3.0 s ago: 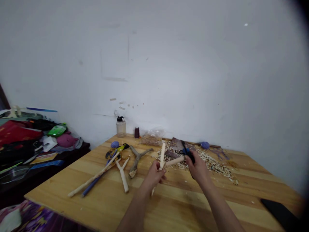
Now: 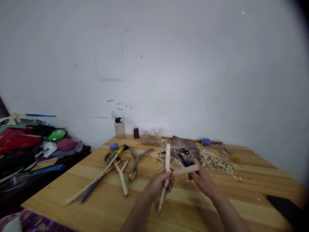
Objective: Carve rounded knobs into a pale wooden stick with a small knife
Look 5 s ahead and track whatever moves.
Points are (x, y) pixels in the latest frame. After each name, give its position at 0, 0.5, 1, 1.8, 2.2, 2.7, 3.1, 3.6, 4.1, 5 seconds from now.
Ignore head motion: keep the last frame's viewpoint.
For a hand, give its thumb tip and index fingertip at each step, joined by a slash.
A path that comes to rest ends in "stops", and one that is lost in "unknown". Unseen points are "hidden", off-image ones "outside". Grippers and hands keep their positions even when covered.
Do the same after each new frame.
pale carved forked stick: (168, 173) (165, 168) (166, 170) (166, 169) (163, 171) (165, 172) (165, 177) (174, 166) (172, 165) hidden
blue and black utility knife: (188, 164) (191, 165) (181, 170) (179, 171) (182, 170) (186, 169) (180, 173) (201, 174) (197, 174) (185, 185)
left hand: (170, 172)/(172, 171) (166, 166)/(169, 166) (169, 168)/(169, 174) (171, 173)/(168, 176) (167, 172)/(166, 176) (167, 173)/(166, 177) (168, 186)/(165, 182) (168, 168)/(166, 162) (171, 159)/(174, 162) unknown
right hand: (189, 169)/(187, 163) (190, 167)/(188, 159) (184, 172)/(178, 165) (182, 173)/(179, 169) (180, 172)/(179, 169) (184, 170)/(182, 166) (177, 174)/(179, 170) (194, 159)/(196, 163) (191, 160)/(193, 165) (178, 169)/(179, 173)

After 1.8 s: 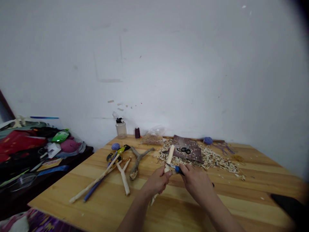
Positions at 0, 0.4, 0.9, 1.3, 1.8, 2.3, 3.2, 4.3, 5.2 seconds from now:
pale carved forked stick: (167, 169) (164, 171) (166, 171) (166, 176) (175, 166) (173, 165) hidden (168, 165) (173, 157)
blue and black utility knife: (180, 170) (183, 169) (187, 168) (181, 172) (202, 173) (198, 173) (187, 184) (187, 189) (187, 178)
left hand: (172, 172)/(169, 176) (168, 171)/(167, 176) (168, 173)/(167, 177) (170, 185)/(166, 182) (168, 168)/(166, 161) (171, 158)/(175, 161) unknown
right hand: (183, 172)/(179, 168) (180, 171)/(180, 168) (185, 169)/(183, 165) (178, 173)/(180, 169) (194, 158)/(197, 162) (191, 159)/(194, 164) (179, 168)/(180, 172) (177, 174)/(180, 177) (182, 166)/(182, 165)

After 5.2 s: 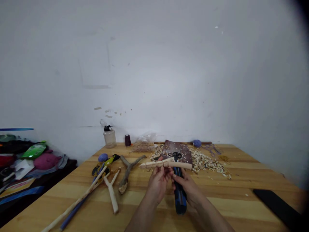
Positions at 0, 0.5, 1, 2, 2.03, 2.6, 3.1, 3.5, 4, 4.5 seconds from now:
pale carved forked stick: (164, 164) (173, 173) (169, 176) (162, 176) (162, 176) (163, 175) (159, 171) stops
blue and black utility knife: (179, 186) (186, 183) (181, 170) (176, 173) (176, 173) (177, 172) (176, 172) (174, 173) stops
left hand: (164, 166)/(161, 159) (175, 174)/(174, 171) (170, 173)/(171, 165) (163, 170)/(165, 170) (163, 170)/(164, 170) (166, 175)/(167, 171) (166, 171)/(165, 170) (166, 168)/(164, 171) (164, 167)/(161, 172) (164, 170)/(163, 171)
right hand: (173, 173)/(174, 171) (183, 166)/(183, 170) (179, 176)/(175, 166) (175, 176)/(171, 169) (175, 176)/(171, 169) (177, 176)/(173, 170) (176, 175)/(173, 169) (175, 176)/(172, 171) (175, 177)/(172, 170) (181, 178)/(172, 167)

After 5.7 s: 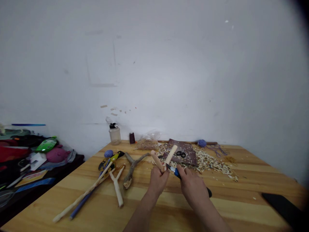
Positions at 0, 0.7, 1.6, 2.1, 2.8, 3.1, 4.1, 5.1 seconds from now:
right hand: (186, 177)/(178, 168) (177, 175)/(173, 172) (183, 177)/(178, 168) (186, 177)/(179, 168) (186, 177)/(179, 168) (186, 177)/(179, 168) (177, 174)/(174, 171) (182, 177)/(177, 169)

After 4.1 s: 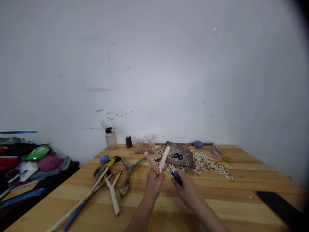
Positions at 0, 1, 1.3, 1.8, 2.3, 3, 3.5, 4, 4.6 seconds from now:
pale carved forked stick: (159, 171) (160, 172) (160, 172) (161, 173) (161, 173) (161, 173) (162, 173) (166, 172) (160, 172)
blue and black utility knife: (177, 177) (176, 177) (176, 178) (176, 178) (175, 179) (177, 179) (176, 179) (179, 183) (176, 177)
right hand: (174, 178)/(172, 174) (179, 180)/(174, 173) (180, 180)/(175, 174) (180, 180)/(175, 175) (174, 179)/(172, 175) (174, 182)/(173, 180) (174, 182)/(173, 179) (172, 180)/(170, 179) (175, 178)/(175, 181)

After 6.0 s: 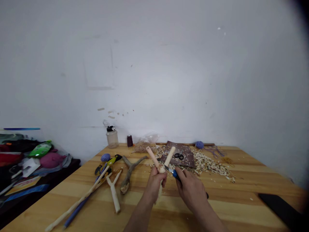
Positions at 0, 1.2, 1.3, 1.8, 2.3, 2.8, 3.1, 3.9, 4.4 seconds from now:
right hand: (179, 178)/(175, 169) (182, 179)/(177, 176) (182, 179)/(178, 176) (178, 178)/(175, 175) (178, 175)/(177, 177) (176, 178)/(175, 179) stops

